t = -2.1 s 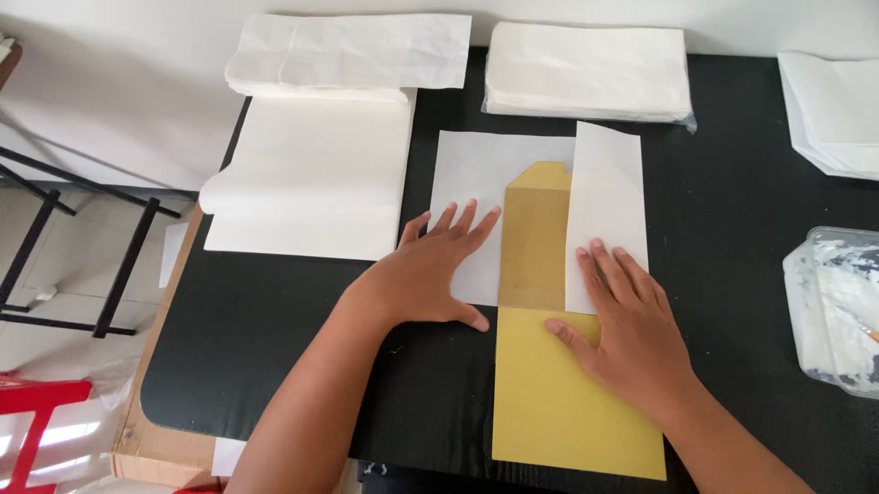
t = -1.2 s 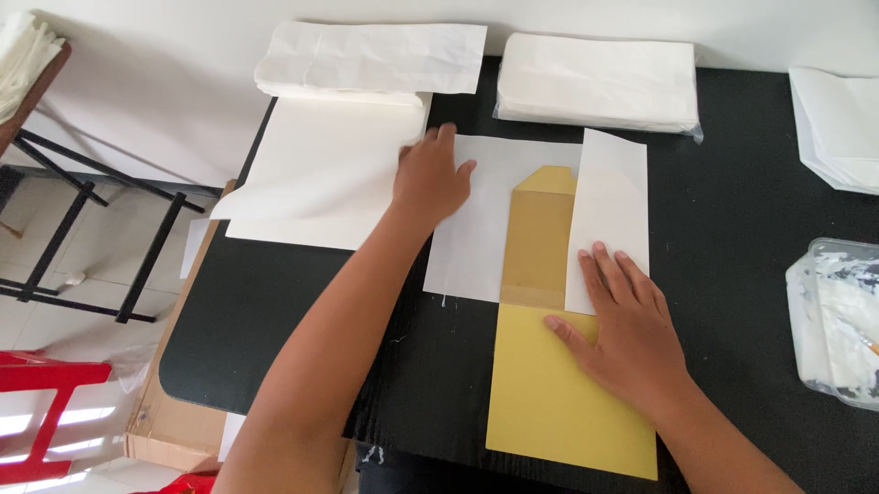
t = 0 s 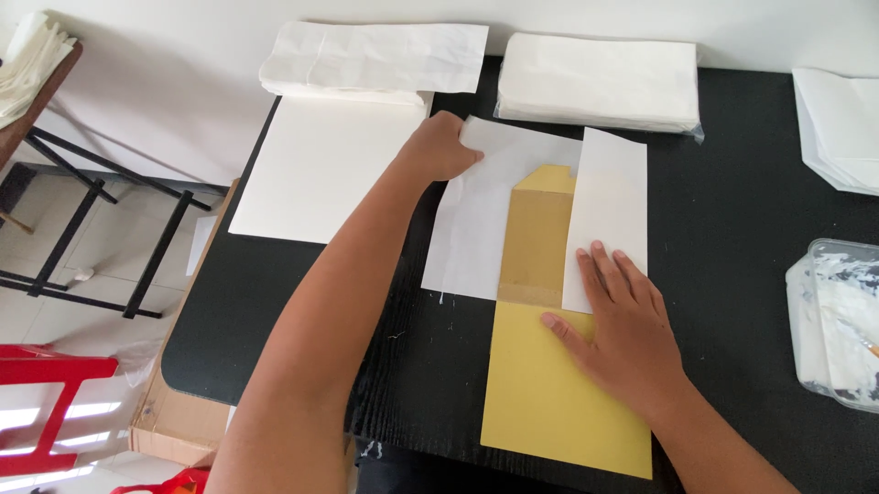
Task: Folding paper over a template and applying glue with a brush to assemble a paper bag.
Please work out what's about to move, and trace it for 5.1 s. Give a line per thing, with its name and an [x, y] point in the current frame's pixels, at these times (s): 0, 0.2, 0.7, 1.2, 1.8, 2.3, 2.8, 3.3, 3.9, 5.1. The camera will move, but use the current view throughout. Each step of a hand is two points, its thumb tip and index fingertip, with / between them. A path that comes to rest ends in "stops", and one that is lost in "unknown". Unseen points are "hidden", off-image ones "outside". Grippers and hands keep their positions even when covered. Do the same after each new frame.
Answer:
white paper sheet: [547, 221] [545, 220] [548, 218] [570, 219] [580, 221] [582, 218] [585, 214] [576, 213] stops
left hand: [474, 156]/[455, 156] [489, 144]/[478, 152] [483, 190]/[462, 183] [517, 173]/[516, 134] [578, 194]/[584, 119] [609, 209]/[591, 143] [503, 292]/[529, 210] [538, 298]/[562, 249] [547, 302]/[566, 256] [555, 299]/[573, 263]
right hand: [551, 319]/[581, 253] [550, 318]/[581, 252] [550, 316]/[581, 251] [550, 317]/[580, 251] [548, 315]/[578, 253] [549, 325]/[590, 266] [551, 326]/[586, 278] [547, 327]/[591, 264] [549, 330]/[589, 267] [558, 337]/[578, 293]

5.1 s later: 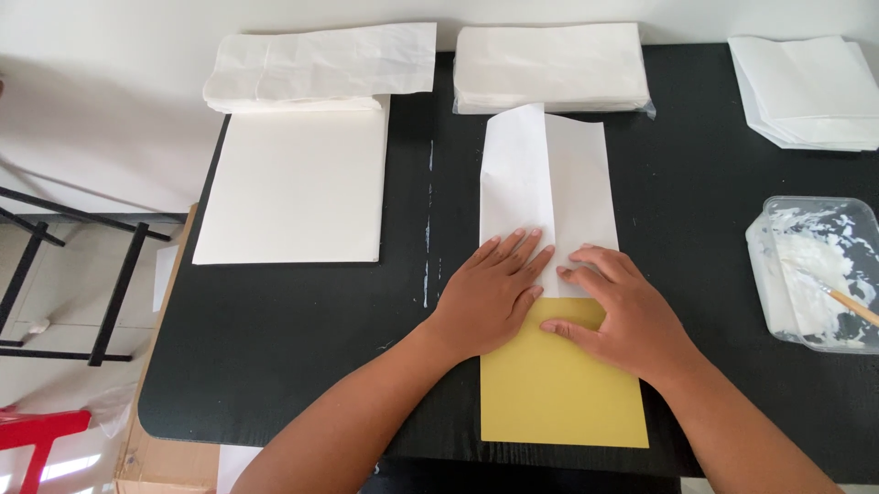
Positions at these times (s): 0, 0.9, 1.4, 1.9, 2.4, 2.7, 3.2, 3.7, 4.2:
left hand: [540, 290]/[552, 252] [541, 295]/[557, 254] [542, 294]/[556, 253] [539, 294]/[552, 254] [536, 295]/[545, 264] [518, 268]/[539, 234] [526, 272]/[545, 246] [533, 252]/[536, 212] [536, 253]/[538, 209]
right hand: [547, 327]/[560, 280] [557, 195]/[535, 174] [555, 179]/[549, 125] [485, 174]/[476, 152] [522, 205]/[514, 165] [534, 319]/[536, 263] [541, 325]/[545, 255] [572, 294]/[552, 255] [545, 320]/[544, 254]

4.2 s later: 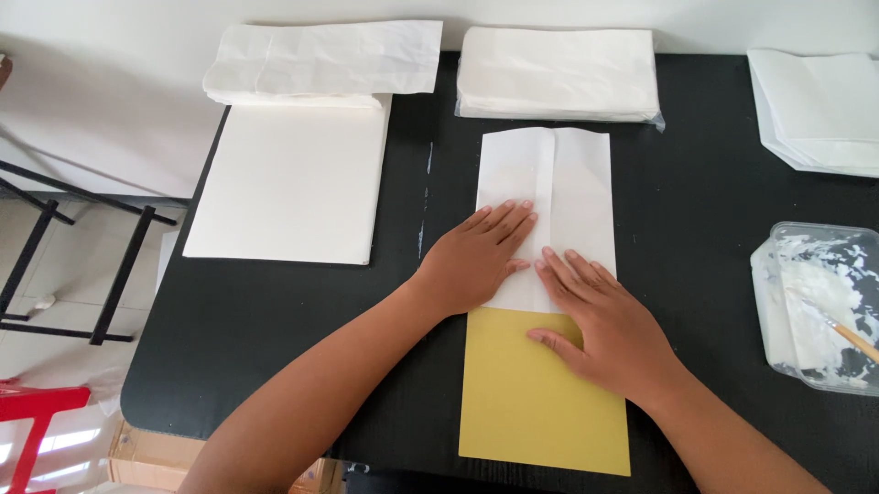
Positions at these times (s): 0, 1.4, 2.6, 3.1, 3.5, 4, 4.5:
left hand: [527, 265]/[533, 220] [561, 164]/[556, 130] [554, 185]/[558, 147] [556, 185]/[559, 149] [557, 184]/[559, 149] [554, 183]/[559, 146] [554, 167]/[551, 134]
right hand: [531, 336]/[535, 267] [534, 331]/[529, 278] [534, 332]/[528, 281] [541, 292]/[538, 255] [532, 294]/[535, 250] [526, 304]/[522, 263] [498, 370]/[493, 291]

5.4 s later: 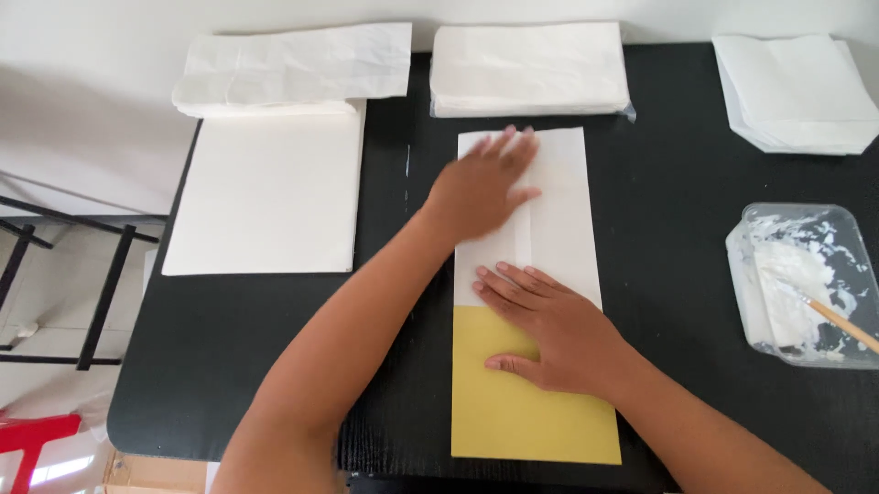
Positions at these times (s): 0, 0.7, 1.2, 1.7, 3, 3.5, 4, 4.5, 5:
left hand: [529, 192]/[525, 147] [561, 192]/[557, 138] [558, 191]/[538, 151] [488, 256]/[503, 218] [567, 364]/[562, 299] [577, 364]/[544, 291] [574, 364]/[543, 290] [557, 352]/[533, 278] [514, 281]/[529, 249]
right hand: [482, 367]/[474, 290] [483, 364]/[469, 286] [481, 363]/[469, 286] [481, 364]/[474, 291] [475, 328]/[443, 291] [438, 217]/[442, 180] [425, 144]/[431, 129] [543, 282]/[531, 258] [533, 319]/[521, 282]

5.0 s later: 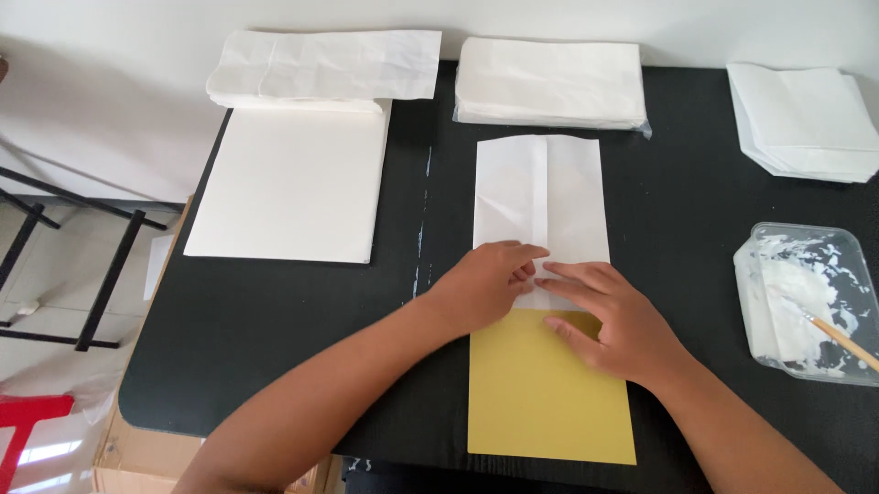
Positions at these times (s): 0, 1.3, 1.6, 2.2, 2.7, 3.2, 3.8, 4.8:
white paper sheet: [540, 222] [542, 222] [542, 223] [541, 221] [544, 222] [507, 222] stops
wooden glue brush: [861, 351] [861, 351] [861, 351] [861, 351] [861, 351] [861, 351] [861, 351] outside
left hand: [528, 286]/[544, 255] [532, 304]/[522, 293] [508, 224]/[504, 180] [523, 228]/[554, 218] [528, 218]/[528, 216] [393, 214]/[409, 231] [550, 372]/[550, 319] [546, 372]/[554, 318]
right hand: [547, 322]/[537, 285] [542, 339]/[546, 300] [541, 337]/[547, 299] [544, 334]/[546, 300] [554, 330]/[558, 286] [546, 326]/[548, 293] [567, 301]/[551, 280] outside

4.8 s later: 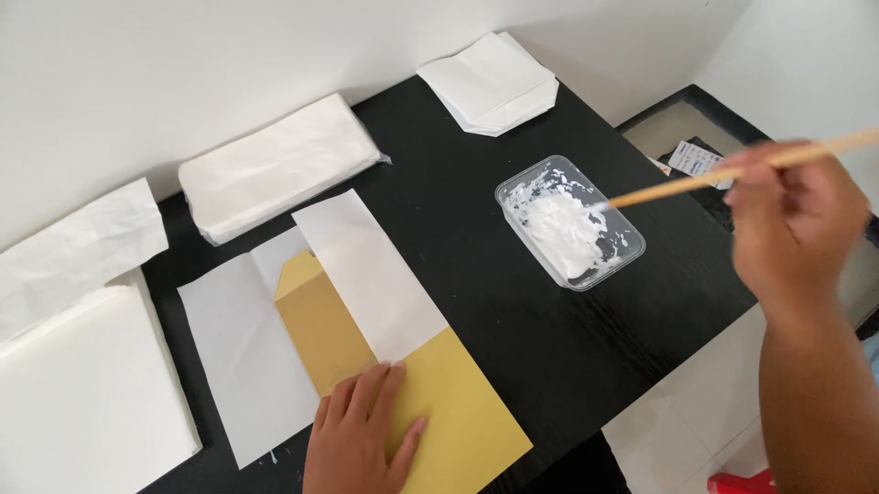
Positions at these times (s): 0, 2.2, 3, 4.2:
wooden glue brush: [735, 172] hidden [175, 320] [168, 321]
left hand: [423, 420]/[401, 368] [408, 430]/[359, 371] [408, 427]/[357, 370] [429, 425]/[368, 365]

